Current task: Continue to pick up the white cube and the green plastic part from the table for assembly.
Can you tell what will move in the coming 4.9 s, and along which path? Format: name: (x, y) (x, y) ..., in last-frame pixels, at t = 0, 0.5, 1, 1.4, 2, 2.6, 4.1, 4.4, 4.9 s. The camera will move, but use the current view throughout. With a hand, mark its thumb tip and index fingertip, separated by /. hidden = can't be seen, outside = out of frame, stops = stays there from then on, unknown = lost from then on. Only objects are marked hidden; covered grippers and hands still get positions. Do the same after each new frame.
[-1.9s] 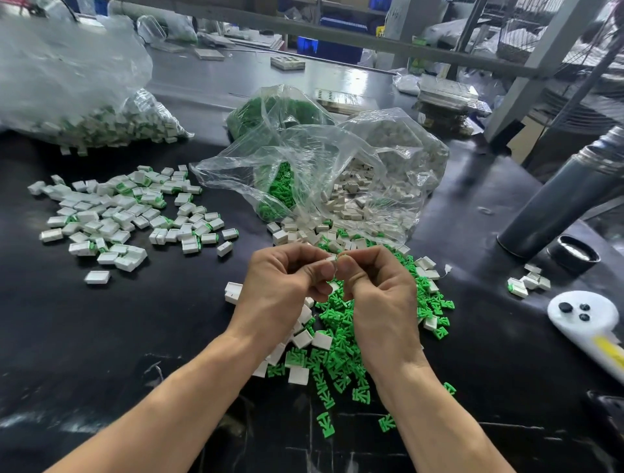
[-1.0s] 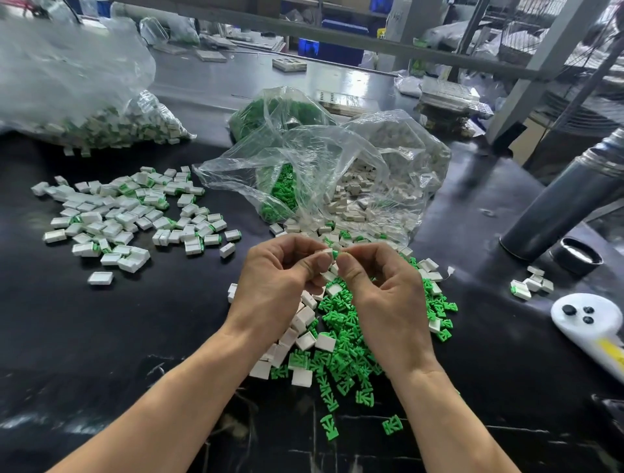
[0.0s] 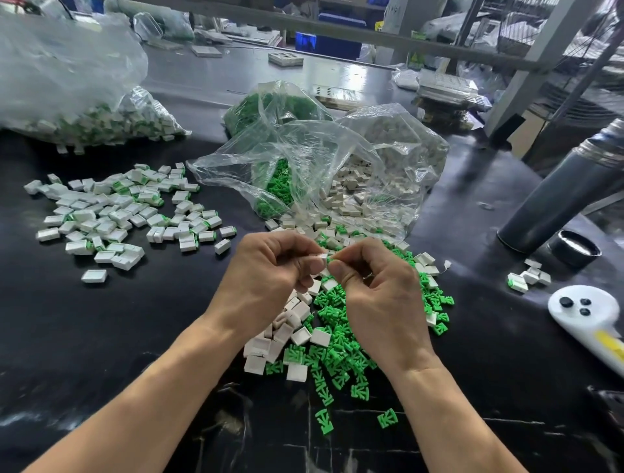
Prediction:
white plastic cube: (321, 258) (321, 262) (317, 258) (307, 244) (313, 253) (314, 261) (331, 253) stops
green plastic clip: (330, 258) (329, 262) (326, 255) (317, 245) (324, 254) (325, 262) (341, 255) (343, 256) (341, 251)
left hand: (318, 264)/(323, 261) (319, 268)/(324, 265) (317, 248)/(318, 256) (313, 250)/(314, 235) (322, 262)/(321, 247) (315, 269)/(320, 261) (333, 260)/(334, 257) (341, 262)/(340, 265) (341, 260)/(338, 258)
right hand: (331, 266)/(333, 269) (332, 269)/(335, 275) (330, 260)/(331, 258) (337, 248)/(338, 258) (326, 259)/(328, 260) (327, 270)/(329, 271) (356, 229)/(306, 269) (355, 230)/(311, 278) (349, 237)/(306, 283)

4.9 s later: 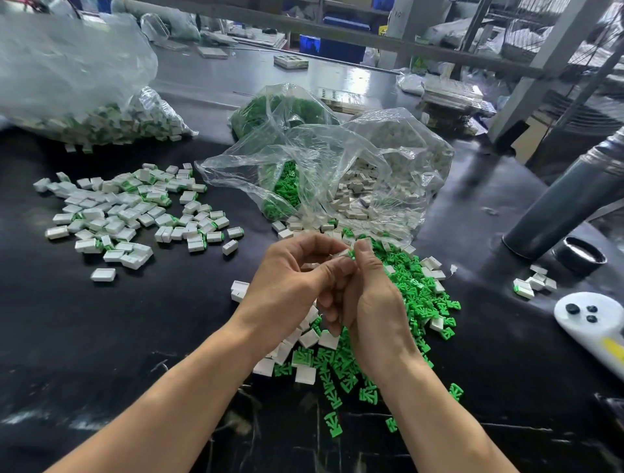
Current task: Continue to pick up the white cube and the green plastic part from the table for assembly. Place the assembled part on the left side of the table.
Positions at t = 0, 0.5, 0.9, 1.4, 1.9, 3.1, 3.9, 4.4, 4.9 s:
white plastic cube: (344, 255) (347, 257) (356, 259) (358, 259) (354, 260) (331, 258) hidden hidden (224, 242)
green plastic clip: (351, 254) (352, 257) (361, 258) (363, 258) hidden (337, 256) hidden hidden (231, 239)
left hand: (351, 263)/(347, 260) (356, 265)/(355, 268) (362, 264)/(364, 266) (368, 265)/(371, 261) (362, 265)/(367, 264) (337, 265)/(334, 252) (248, 248)/(244, 243) (283, 260)/(266, 269) (309, 255)/(305, 260)
right hand: (359, 240)/(315, 285) (361, 241)/(341, 283) (364, 250)/(321, 268) (371, 250)/(326, 253) (366, 257)/(328, 267) (341, 257)/(340, 255) (360, 261)/(361, 264) (350, 273)/(355, 272) (330, 290)/(336, 280)

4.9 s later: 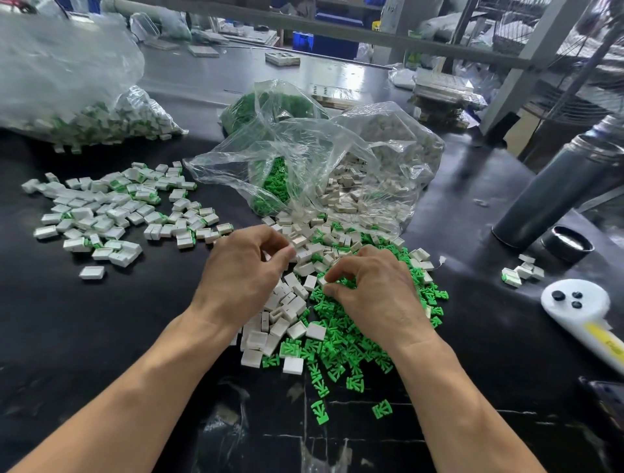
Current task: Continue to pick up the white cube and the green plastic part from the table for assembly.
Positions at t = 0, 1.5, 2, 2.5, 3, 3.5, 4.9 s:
left hand: (296, 249)/(292, 254) (324, 260)/(324, 256) (326, 259)/(323, 258) (316, 260)/(321, 254) (320, 265)/(322, 249) (316, 269)/(325, 258) (318, 257)/(323, 249)
right hand: (318, 283)/(324, 273) (335, 246)/(336, 245) (332, 248)/(333, 249) (325, 262)/(328, 262) (324, 258)/(327, 267) (323, 267)/(326, 273) (342, 238)/(328, 254)

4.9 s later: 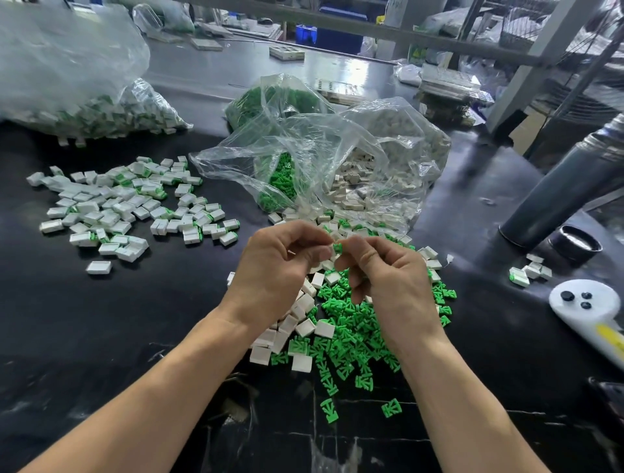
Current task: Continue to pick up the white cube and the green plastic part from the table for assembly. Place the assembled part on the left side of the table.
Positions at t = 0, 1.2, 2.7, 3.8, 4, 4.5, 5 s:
white plastic cube: (331, 248) (350, 248) (327, 243) (328, 249) (329, 249) (271, 245) (246, 237)
green plastic clip: (337, 248) (353, 246) (332, 242) hidden hidden hidden hidden
left hand: (327, 254)/(333, 246) (351, 255)/(353, 250) (325, 250)/(329, 240) (321, 252)/(329, 244) (320, 253)/(328, 245) (296, 246)/(293, 233) (234, 236)/(229, 224)
right hand: (353, 236)/(338, 251) (363, 229)/(317, 241) (333, 245)/(335, 244) (331, 250)/(335, 249) (332, 247)/(335, 250) (346, 236)/(348, 249) (352, 260)/(351, 256)

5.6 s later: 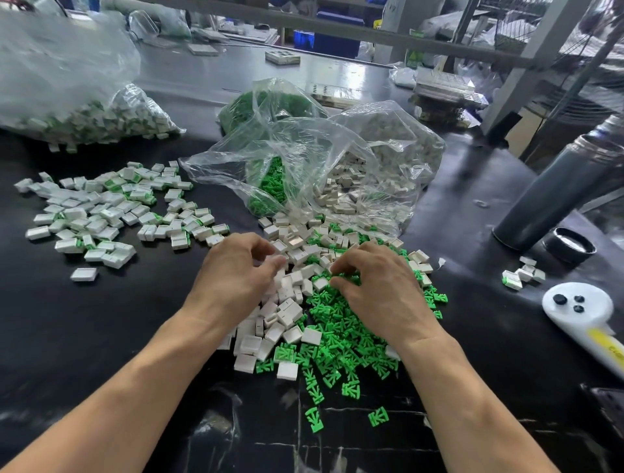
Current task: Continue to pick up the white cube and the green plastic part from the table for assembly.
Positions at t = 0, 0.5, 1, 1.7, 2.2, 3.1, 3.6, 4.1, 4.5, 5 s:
white plastic cube: hidden (289, 277) (295, 255) (313, 257) (316, 259) (315, 254) (314, 263) (314, 267) (317, 262) (317, 257)
green plastic clip: hidden hidden (346, 249) (333, 245) (327, 254) (325, 255) (320, 263) hidden hidden hidden
left hand: (288, 253)/(278, 251) (298, 276)/(290, 268) (306, 262)/(298, 256) (318, 267)/(321, 255) (323, 268)/(322, 261) (319, 262)/(318, 252) (311, 271)/(315, 261) (311, 275)/(317, 266) (316, 272)/(320, 263) (321, 262)/(323, 248)
right hand: (327, 277)/(330, 268) (337, 267)/(334, 259) (348, 255)/(344, 238) (332, 255)/(334, 239) (327, 262)/(326, 244) (327, 260)/(328, 256) (324, 269)/(320, 265) (323, 272)/(320, 267) (323, 268)/(321, 264) (324, 257)/(326, 261)

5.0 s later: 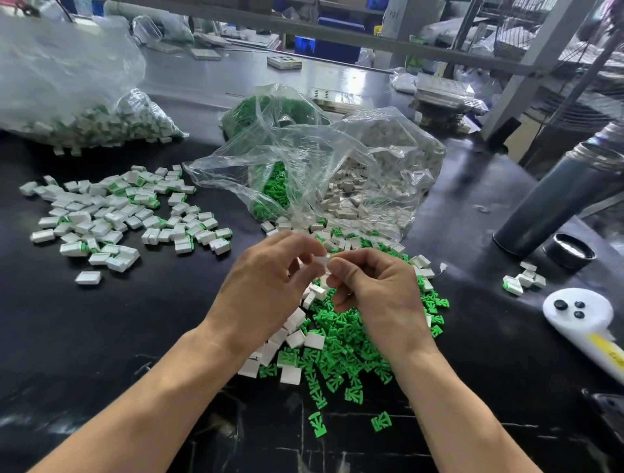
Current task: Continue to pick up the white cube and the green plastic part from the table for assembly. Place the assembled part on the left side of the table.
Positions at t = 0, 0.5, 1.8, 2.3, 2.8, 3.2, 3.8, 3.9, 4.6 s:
white plastic cube: (321, 261) (339, 263) (336, 260) (319, 252) (319, 259) hidden hidden hidden (210, 240)
green plastic clip: hidden (349, 262) hidden (329, 250) (328, 257) hidden hidden hidden (218, 237)
left hand: (324, 267)/(326, 253) (343, 274)/(343, 260) (345, 267)/(347, 255) (328, 259)/(326, 244) (329, 262)/(328, 249) (261, 249)/(254, 243) (229, 236)/(223, 238) (230, 238)/(223, 238) (271, 289)/(270, 283)
right hand: (328, 262)/(330, 266) (358, 234)/(326, 289) (352, 238)/(313, 267) (341, 233)/(324, 258) (333, 249)/(329, 260) (351, 245)/(349, 265) (342, 269)/(344, 266) (336, 276)/(339, 269) (345, 253)/(347, 254)

